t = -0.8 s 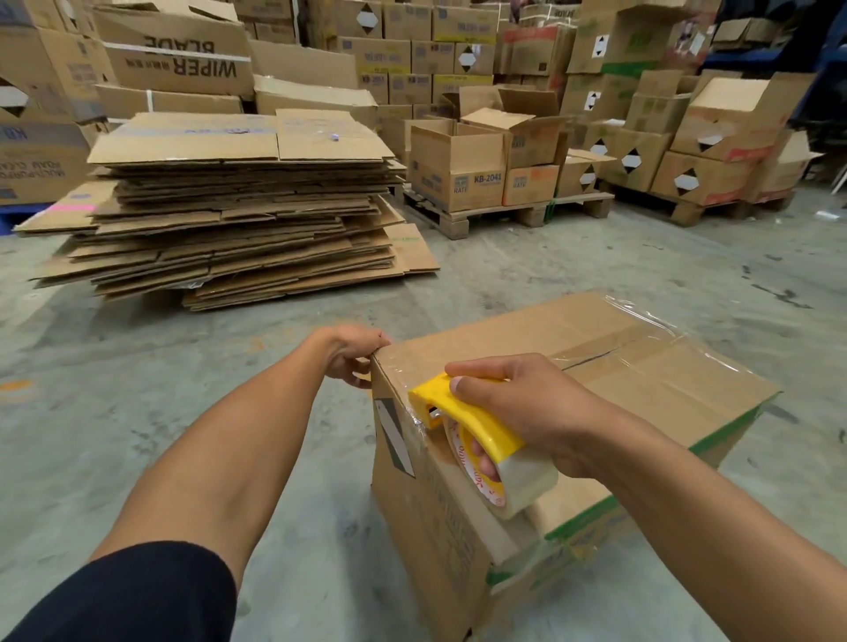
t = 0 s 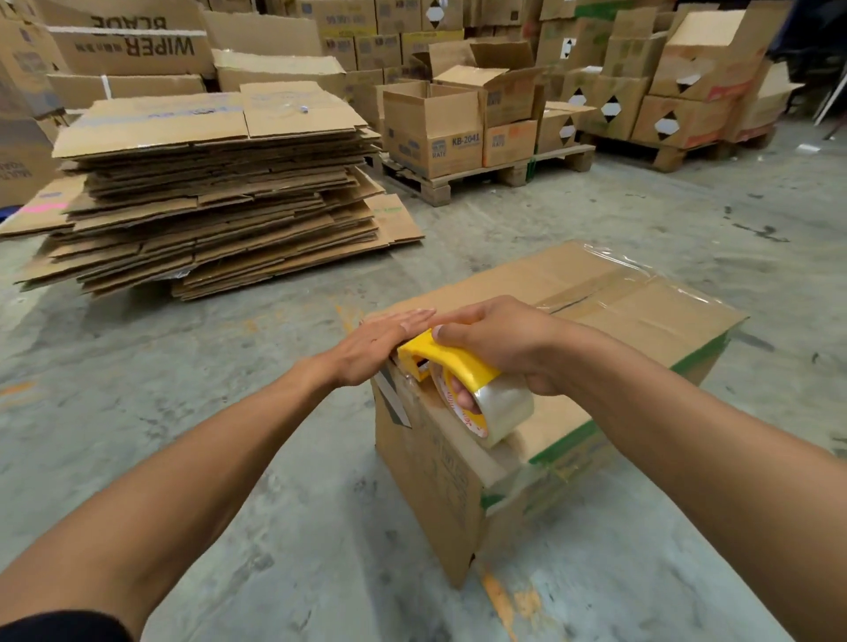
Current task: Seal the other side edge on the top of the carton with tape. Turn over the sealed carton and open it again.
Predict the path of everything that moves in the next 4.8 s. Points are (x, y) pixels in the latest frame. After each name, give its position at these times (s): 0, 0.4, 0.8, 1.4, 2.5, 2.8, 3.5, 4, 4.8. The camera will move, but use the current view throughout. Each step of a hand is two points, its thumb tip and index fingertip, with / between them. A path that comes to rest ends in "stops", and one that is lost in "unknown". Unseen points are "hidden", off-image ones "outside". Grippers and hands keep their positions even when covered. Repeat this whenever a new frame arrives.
cardboard carton with green stripe: (543, 384) (554, 378) (554, 378) (554, 378) (566, 382) (547, 386) (515, 383) (505, 382) (324, 314)
yellow tape dispenser with clear tape: (466, 384) (638, 593) (670, 640) outside outside outside outside hidden hidden
left hand: (414, 325)/(435, 315) (422, 332)/(437, 316) (436, 346)/(441, 313) (536, 444)/(548, 395) (545, 495)/(547, 410) (452, 469)/(464, 396) (418, 363)/(387, 338) (404, 331)/(358, 314) (167, 332)/(43, 281)
right hand: (433, 334)/(416, 340) (576, 479)/(544, 452) (581, 511)/(551, 475) (613, 544)/(576, 502) outside/(560, 636) outside (508, 427)/(499, 445) (569, 296)/(569, 284) (435, 245)/(455, 207)

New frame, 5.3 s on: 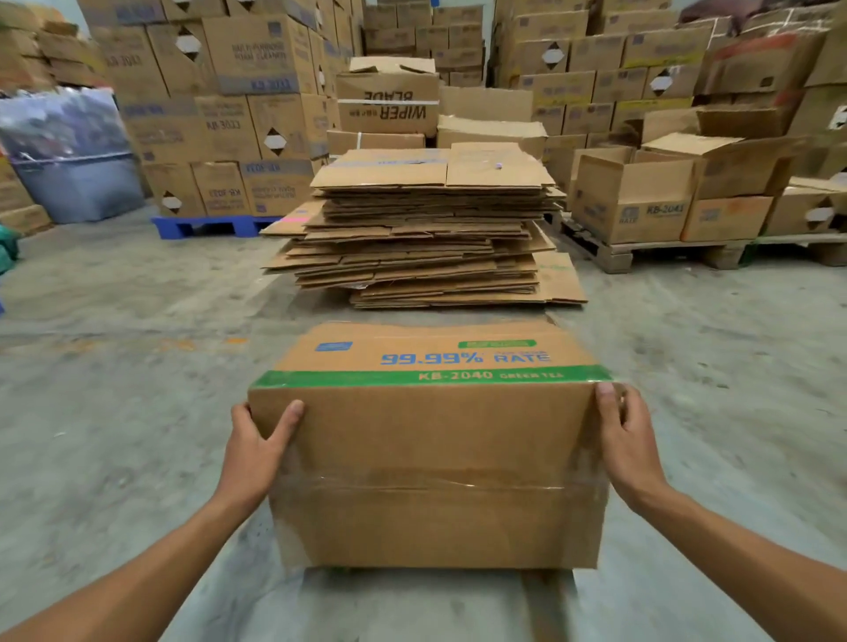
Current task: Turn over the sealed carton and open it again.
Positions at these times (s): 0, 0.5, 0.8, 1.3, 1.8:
cardboard carton with green stripe: (434, 443) (437, 444) (438, 443) (435, 374) (440, 404)
left hand: (299, 403)/(273, 404) (291, 397)/(285, 397) (306, 394)/(310, 395) (306, 348)/(293, 346) (319, 444)/(268, 391)
right hand: (602, 379)/(593, 384) (588, 384)/(582, 381) (572, 376)/(561, 367) (569, 349)/(573, 334) (557, 449)/(593, 388)

